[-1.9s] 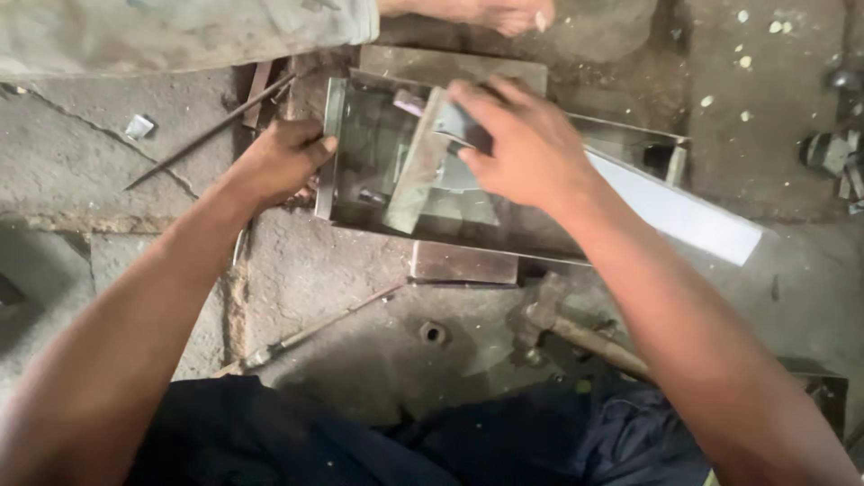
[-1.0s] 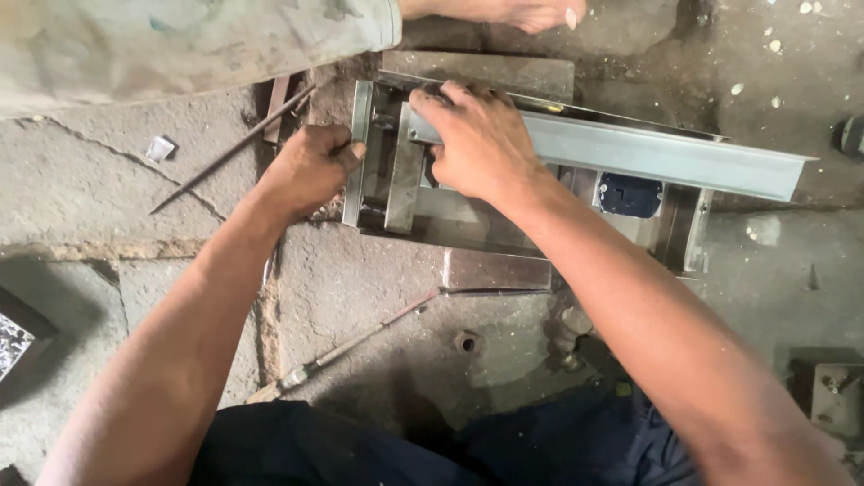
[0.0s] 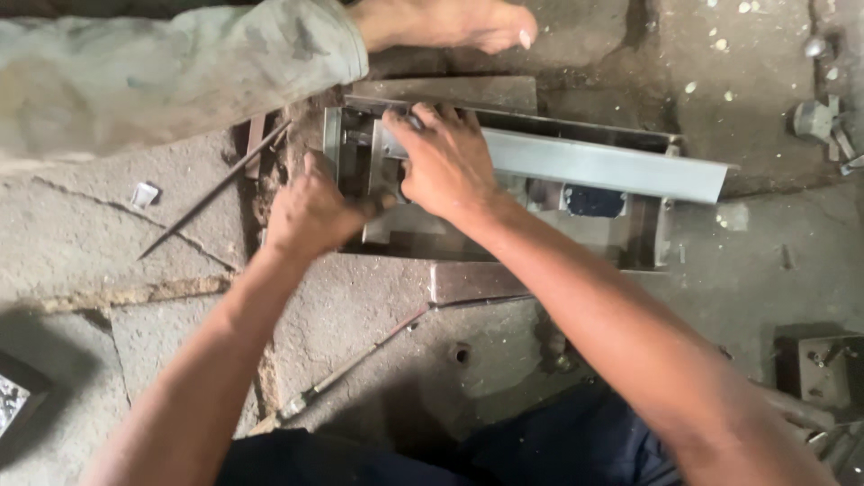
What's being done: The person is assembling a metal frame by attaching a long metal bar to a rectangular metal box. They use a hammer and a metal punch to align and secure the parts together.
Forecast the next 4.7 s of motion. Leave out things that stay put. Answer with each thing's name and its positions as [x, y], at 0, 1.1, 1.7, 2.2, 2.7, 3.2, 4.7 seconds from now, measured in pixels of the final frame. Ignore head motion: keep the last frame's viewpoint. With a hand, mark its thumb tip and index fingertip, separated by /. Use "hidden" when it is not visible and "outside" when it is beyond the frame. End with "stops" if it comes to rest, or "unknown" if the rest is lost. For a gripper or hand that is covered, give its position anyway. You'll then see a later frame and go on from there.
long metal bar with pinned crosspiece: [553, 159] [544, 158] [535, 155] [541, 143] [523, 141] [505, 133] [506, 137]
left hand: [385, 205]/[324, 174] [384, 198]/[354, 153] [375, 193]/[354, 175] [361, 183]/[308, 142] [354, 188]/[303, 121] [360, 192]/[281, 119] [361, 181]/[287, 123]
right hand: [417, 168]/[390, 114] [416, 157]/[391, 117] [583, 200]/[607, 141] [589, 177]/[605, 125] [572, 174]/[586, 120] [632, 150]/[661, 101] [676, 163]/[705, 127]

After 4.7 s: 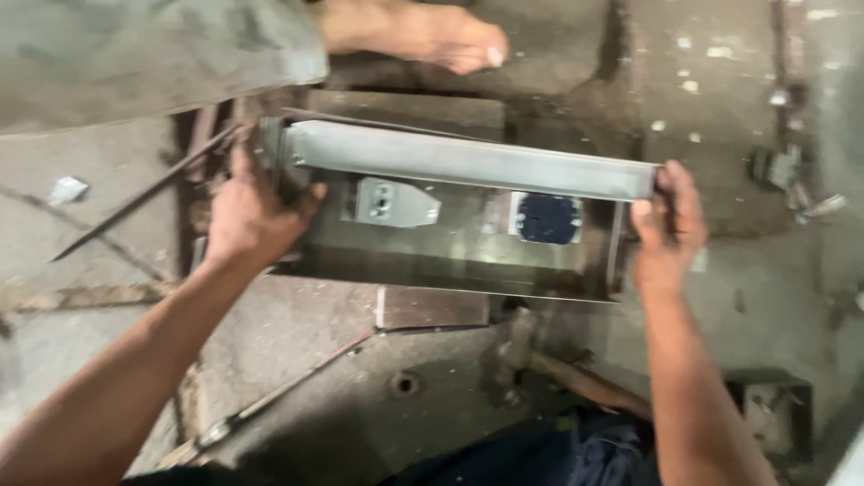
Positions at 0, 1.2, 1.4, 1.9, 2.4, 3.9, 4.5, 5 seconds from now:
open rectangular metal box: [456, 216] [447, 222] [447, 226] [442, 225] [446, 220] [429, 365] stops
long metal bar with pinned crosspiece: [473, 161] [487, 168] [489, 168] [484, 162] [501, 167] hidden outside [630, 50]
left hand: [318, 190]/[239, 121] [304, 194]/[307, 115] [308, 198]/[300, 115] [322, 172]/[294, 115] [328, 172]/[311, 128] [440, 271]/[428, 235] [591, 480]/[589, 372] [489, 320]/[507, 262]
right hand: [637, 205]/[666, 173] [445, 203]/[451, 168] [425, 197]/[429, 168] [421, 181]/[425, 178] [432, 183]/[438, 182] outside outside [755, 126]/[772, 70]

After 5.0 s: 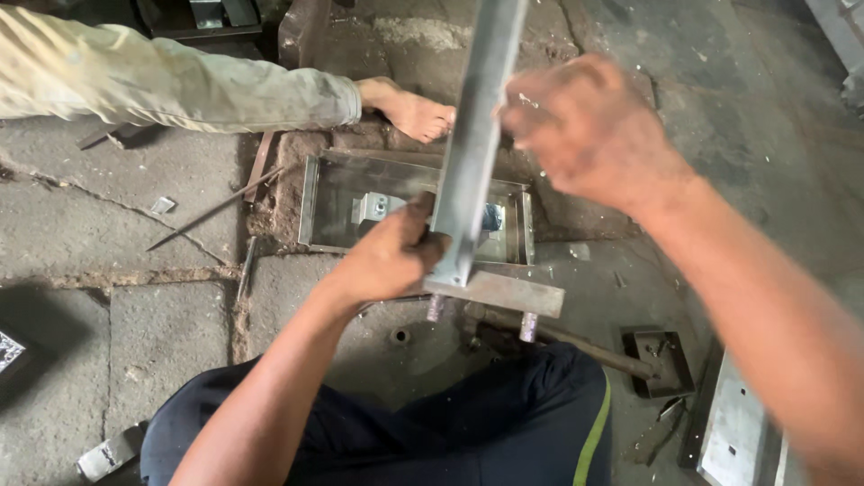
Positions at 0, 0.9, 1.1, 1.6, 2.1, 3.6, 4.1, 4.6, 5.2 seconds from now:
open rectangular metal box: [416, 207] [511, 234] [560, 237] [583, 240] stops
long metal bar with pinned crosspiece: [479, 115] [373, 145] [372, 149] [358, 147] [373, 153] [387, 142] [403, 142] [399, 150] [398, 154]
small rectangular steel block: [407, 292] [407, 292] [407, 292] [408, 292] [422, 278] hidden [387, 229] stops
left hand: [443, 243]/[449, 221] [369, 229]/[355, 227] [370, 230]/[353, 229] [364, 220]/[353, 213] [376, 222]/[362, 217] [411, 219]/[405, 213] [413, 218]/[410, 207] [410, 192]/[408, 193] [426, 182]/[415, 177]
right hand: [536, 143]/[530, 120] [544, 284]/[545, 269] [567, 277]/[576, 268] [418, 323]/[416, 283] [430, 288]/[432, 263] [404, 265]/[411, 239] [409, 257]/[414, 232] [408, 261]/[408, 241] [404, 262]/[404, 245]

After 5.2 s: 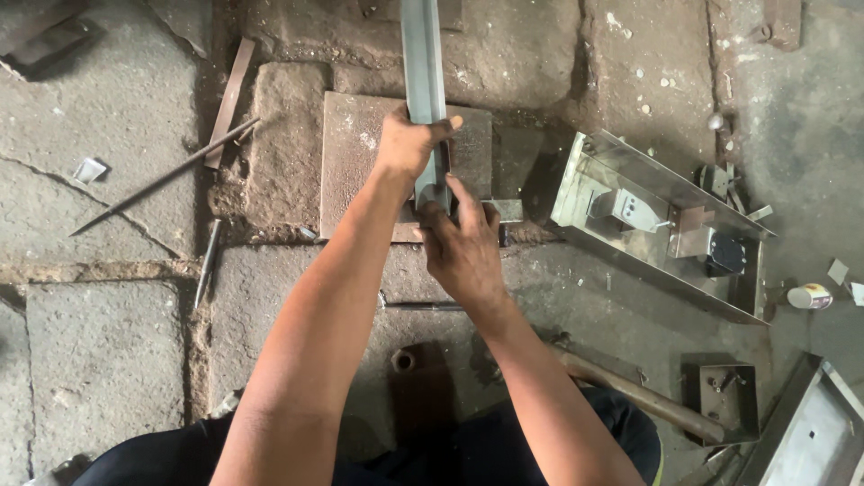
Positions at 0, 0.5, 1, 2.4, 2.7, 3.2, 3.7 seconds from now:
open rectangular metal box: [661, 227] [661, 227] [661, 227] [661, 227] [661, 227] [661, 227] [632, 192]
long metal bar with pinned crosspiece: [424, 78] [422, 87] [428, 96] [433, 91] [454, 94] [652, 290] [758, 270]
wooden-handled hammer: [624, 387] [624, 387] [586, 357] [511, 275] [552, 356] [529, 334] [529, 334]
left hand: [457, 121]/[442, 109] [452, 122]/[437, 110] [456, 119]/[441, 105] [456, 126]/[443, 111] [482, 138]/[470, 116] [619, 204]/[586, 187] [515, 154]/[506, 153]
right hand: [422, 231]/[423, 211] [480, 266]/[493, 232] [584, 378]/[579, 344] [525, 300]/[529, 266] [538, 354]/[552, 317] [661, 327]/[700, 301] [716, 351]/[736, 357]

